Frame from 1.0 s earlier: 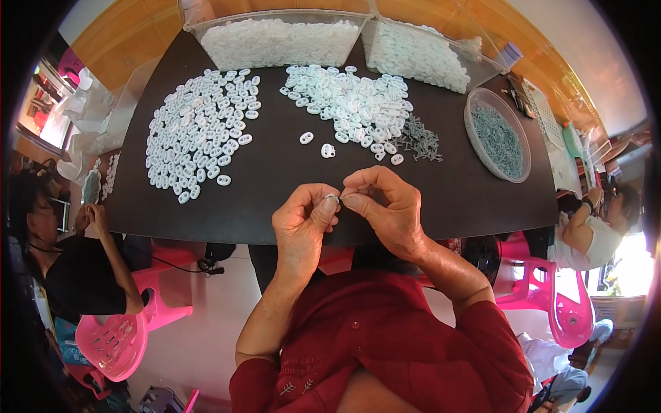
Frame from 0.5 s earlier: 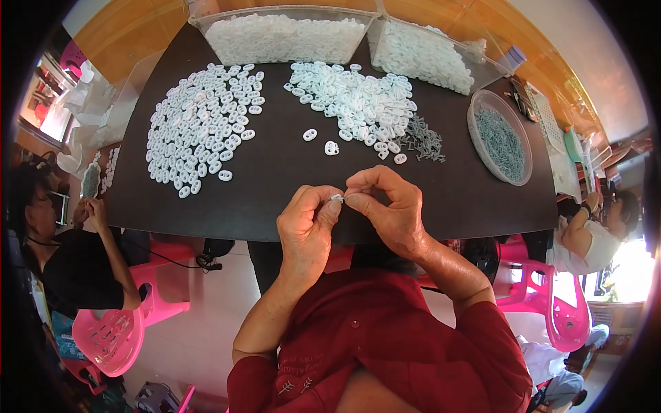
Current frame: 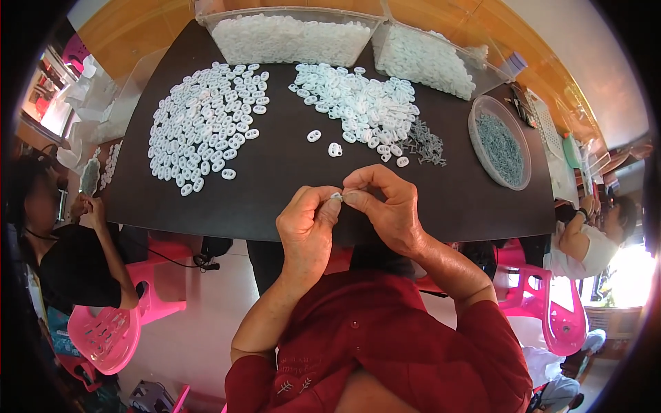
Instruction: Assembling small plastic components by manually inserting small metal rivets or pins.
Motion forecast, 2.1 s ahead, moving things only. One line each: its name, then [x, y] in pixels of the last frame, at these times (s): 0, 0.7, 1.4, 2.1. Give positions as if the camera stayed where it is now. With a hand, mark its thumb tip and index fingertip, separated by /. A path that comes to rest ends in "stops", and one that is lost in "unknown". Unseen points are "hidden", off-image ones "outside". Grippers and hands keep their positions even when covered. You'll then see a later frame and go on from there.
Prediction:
white oval plastic piece: [336, 195] [329, 190] [310, 178] [314, 185]
white oval plastic piece: [314, 135] [314, 135] [313, 137] [326, 168]
left hand: [339, 201]/[339, 197] [332, 193]/[333, 189] [312, 179]/[315, 174] [309, 181]/[311, 175]
right hand: [349, 197]/[349, 186] [346, 185]/[343, 176] [322, 137]/[320, 133] [336, 167]/[335, 173]

